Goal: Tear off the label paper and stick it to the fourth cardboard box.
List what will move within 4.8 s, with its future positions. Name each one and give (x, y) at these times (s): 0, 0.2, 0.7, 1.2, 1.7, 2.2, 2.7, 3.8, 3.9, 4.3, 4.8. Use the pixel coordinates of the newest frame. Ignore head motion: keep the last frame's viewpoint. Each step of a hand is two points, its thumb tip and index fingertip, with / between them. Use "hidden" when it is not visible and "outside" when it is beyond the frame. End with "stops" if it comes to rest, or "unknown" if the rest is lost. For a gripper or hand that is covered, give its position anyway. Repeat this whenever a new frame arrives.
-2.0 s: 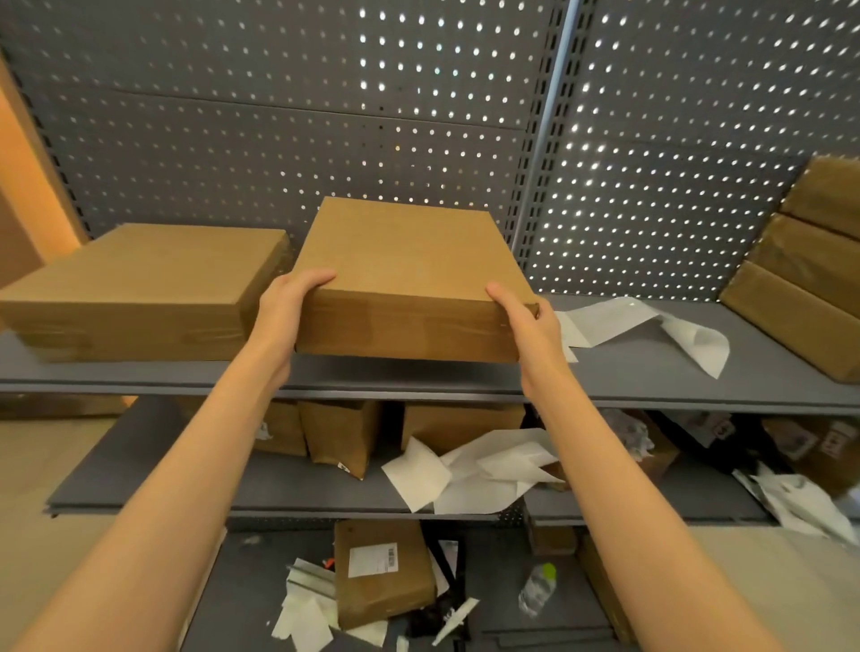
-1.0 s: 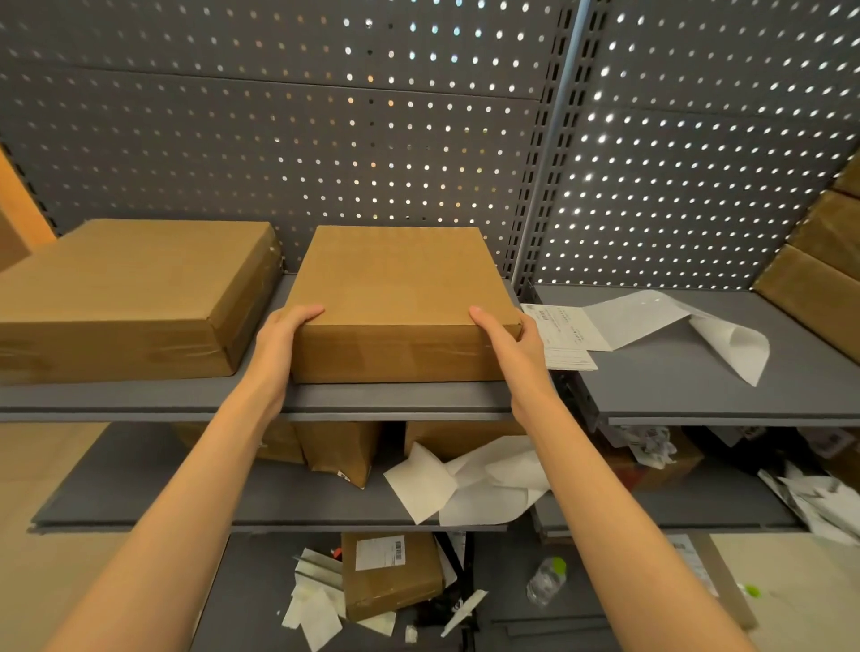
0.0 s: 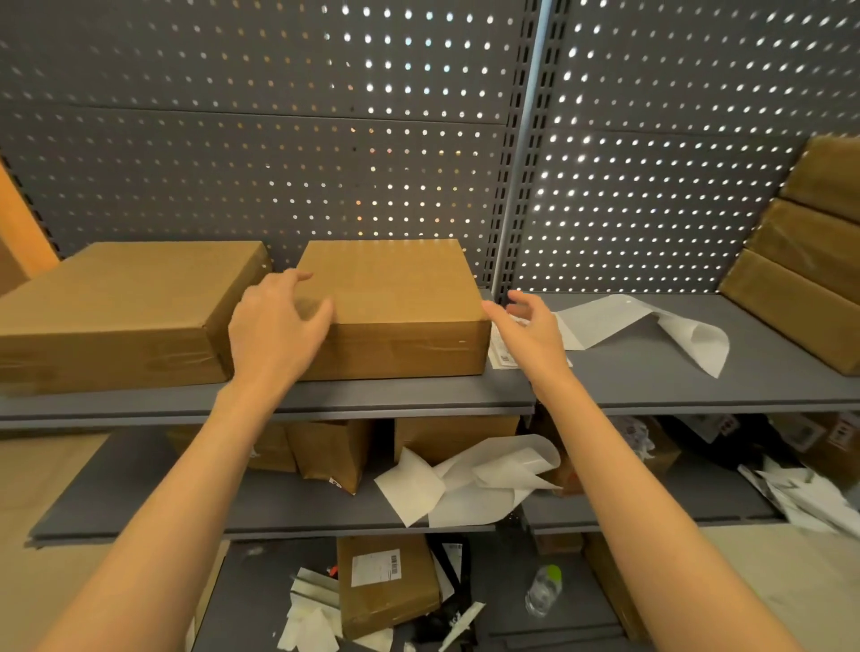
white printed shipping label: (550, 332) (550, 332) (550, 332) (550, 332) (550, 332) (560, 323) (575, 306) (575, 286) (572, 287) (569, 287) (578, 293)
long white strip of label paper: (605, 323) (605, 323) (605, 323) (605, 323) (605, 323) (598, 287) (630, 278) (649, 277) (647, 275) (654, 271) (676, 276)
left hand: (331, 292)/(309, 265) (380, 295)/(363, 276) (508, 312)/(496, 297) (572, 297)/(559, 284) (556, 303)/(544, 296) (550, 301)/(538, 288) (560, 273)/(557, 265) (571, 243)/(573, 246) (569, 242)/(571, 245) (566, 241)/(563, 235) (570, 241)/(575, 241)
right hand: (486, 297)/(510, 285) (521, 306)/(538, 283) (611, 337)/(626, 310) (618, 307)/(628, 287) (572, 307)/(578, 293) (571, 305)/(565, 303) (596, 272)/(582, 280) (584, 249)/(576, 228) (579, 249)/(572, 231) (574, 245)/(571, 242) (585, 249)/(576, 255)

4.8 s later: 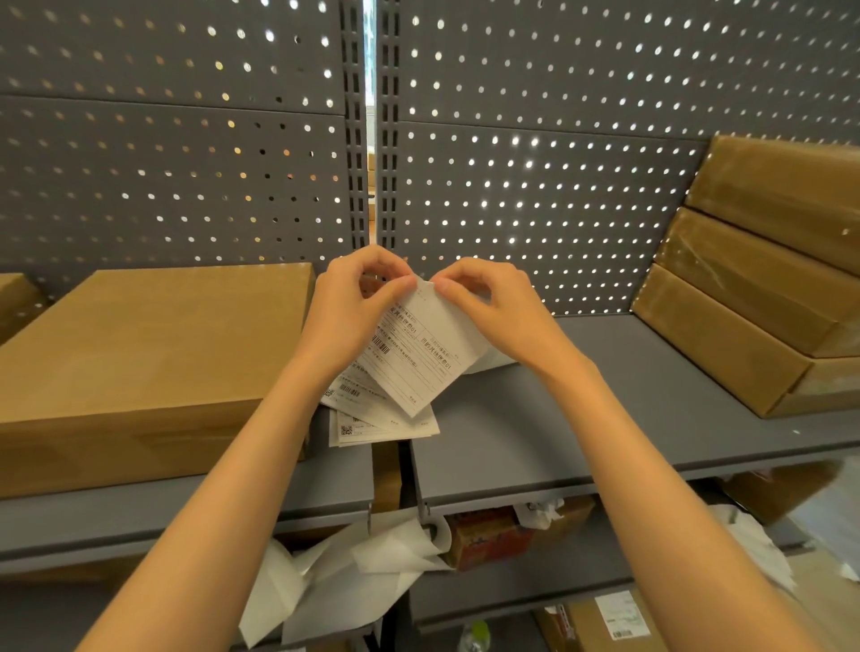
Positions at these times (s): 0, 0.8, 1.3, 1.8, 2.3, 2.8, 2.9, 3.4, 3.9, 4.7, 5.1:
white printed shipping label: (419, 347) (419, 338) (419, 327) (425, 308) (410, 287) (394, 276) (392, 274) (360, 247) (334, 239) (332, 285) (237, 276)
long white strip of label paper: (486, 358) (486, 355) (487, 354) (486, 360) (482, 359) (483, 361) (482, 361) (486, 357) (447, 349) (421, 375) (421, 375)
left hand: (414, 273)/(417, 273) (405, 269)/(406, 271) (400, 261)/(402, 263) (381, 236)/(385, 241) (350, 219)/(358, 220) (329, 208)/(337, 204) (325, 206)/(334, 203) (294, 187)/(302, 188) (261, 188)/(268, 190) (249, 228)/(259, 229) (155, 251)/(132, 229)
right hand: (438, 282)/(429, 289) (443, 283)/(429, 297) (452, 294)/(437, 300) (458, 300)/(443, 307) (467, 312)/(453, 314) (468, 316)/(458, 320) (470, 316)/(458, 319) (474, 315)/(464, 320) (481, 313)/(468, 319) (405, 291)/(399, 259) (305, 263)/(311, 237)

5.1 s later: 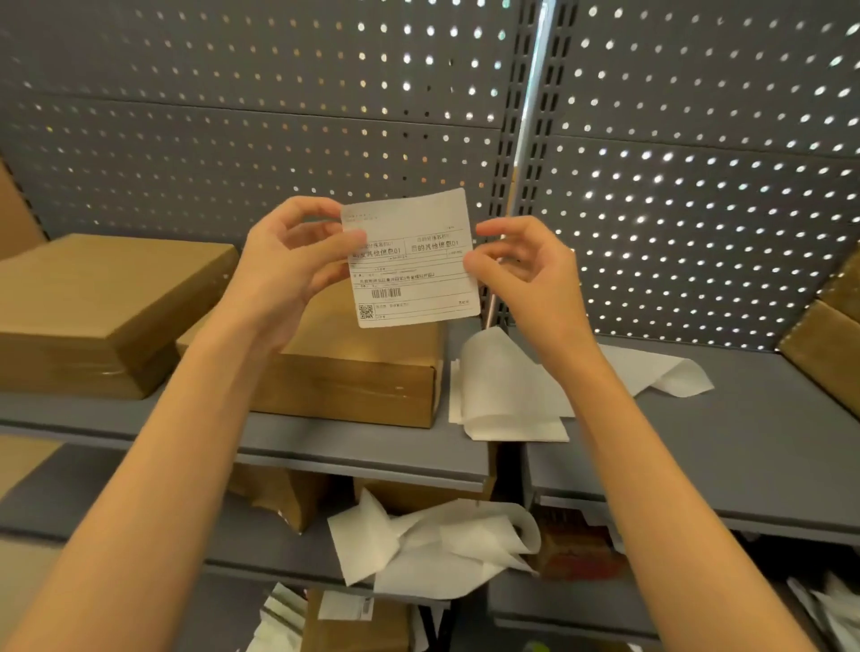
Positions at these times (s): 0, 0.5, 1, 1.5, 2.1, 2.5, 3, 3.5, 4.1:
white printed shipping label: (410, 259) (333, 239) (337, 278) (334, 290) (334, 293) (336, 291) (328, 285) (324, 301) (326, 297)
left hand: (362, 233)/(350, 215) (305, 234)/(303, 215) (312, 269)/(316, 255) (310, 281)/(313, 267) (309, 290)/(310, 279) (318, 284)/(307, 276) (303, 251)/(317, 255) (331, 277)/(350, 272) (309, 286)/(324, 272)
right hand: (469, 254)/(478, 232) (397, 237)/(393, 219) (394, 276)/(383, 262) (385, 290)/(395, 288) (386, 299)/(395, 298) (385, 298)/(397, 297) (375, 275)/(375, 303) (337, 271)/(335, 273) (357, 283)/(369, 275)

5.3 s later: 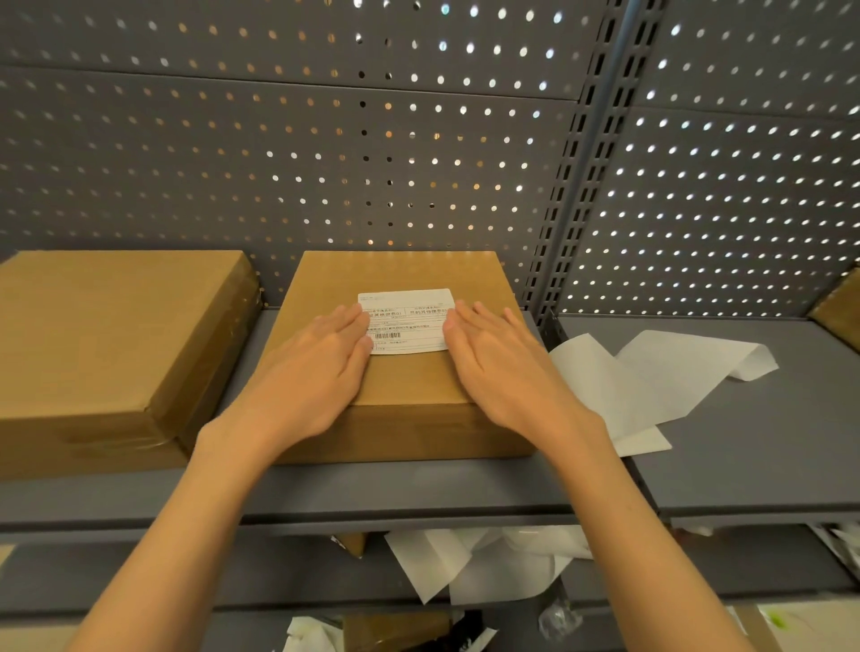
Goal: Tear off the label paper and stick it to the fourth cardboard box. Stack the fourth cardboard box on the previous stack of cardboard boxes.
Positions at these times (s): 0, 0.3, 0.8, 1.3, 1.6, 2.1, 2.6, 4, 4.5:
flat brown cardboard box: (400, 358) (400, 358) (400, 358) (400, 358) (400, 358) (399, 358) (397, 358) outside hidden
left hand: (370, 332)/(372, 298) (371, 323)/(370, 285) (414, 361)/(422, 311) (376, 371)/(379, 313) (363, 369)/(368, 315) (310, 344)/(274, 315) (311, 345)/(295, 330) outside/(799, 254) outside
right hand: (450, 323)/(446, 307) (442, 324)/(443, 298) (408, 363)/(407, 327) (470, 354)/(464, 323) (475, 354)/(466, 320) (493, 343)/(522, 305) (489, 346)/(525, 318) outside unknown

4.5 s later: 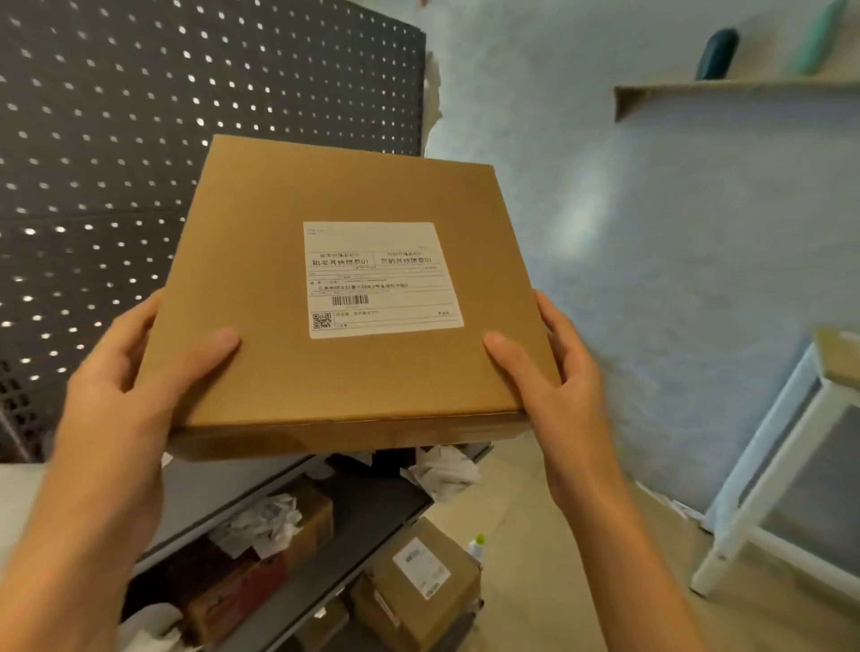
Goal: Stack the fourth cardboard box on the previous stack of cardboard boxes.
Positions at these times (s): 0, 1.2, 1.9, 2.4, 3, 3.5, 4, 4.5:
flat brown cardboard box: (352, 296) (522, 152) (508, 127) (472, 128) (450, 163) (431, 178) (442, 173) (465, 176)
left hand: (218, 324)/(209, 282) (470, 172)/(445, 132) (482, 127)/(443, 96) (458, 117)/(420, 102) (422, 136)/(419, 138) (341, 119)/(300, 126) (405, 125)/(380, 135) (446, 159)/(390, 128)
right hand: (498, 336)/(531, 276) (578, 172)/(564, 144) (549, 133)/(525, 119) (512, 122)/(490, 112) (487, 144)/(476, 137) (482, 142)/(465, 146) (483, 139)/(467, 144) (499, 152)/(496, 140)

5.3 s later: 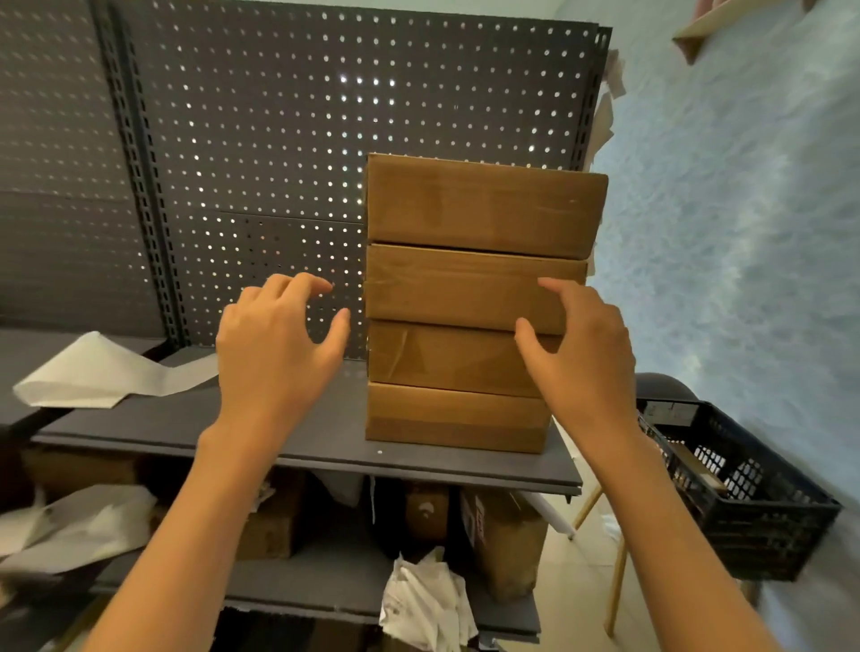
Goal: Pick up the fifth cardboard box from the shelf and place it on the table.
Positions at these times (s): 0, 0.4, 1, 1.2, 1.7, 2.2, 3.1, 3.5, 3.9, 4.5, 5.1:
left hand: (342, 308)/(323, 290) (165, 350)/(141, 327) outside outside outside outside outside outside outside outside outside
right hand: (520, 314)/(537, 273) (358, 348)/(366, 307) outside outside outside outside outside outside outside outside outside

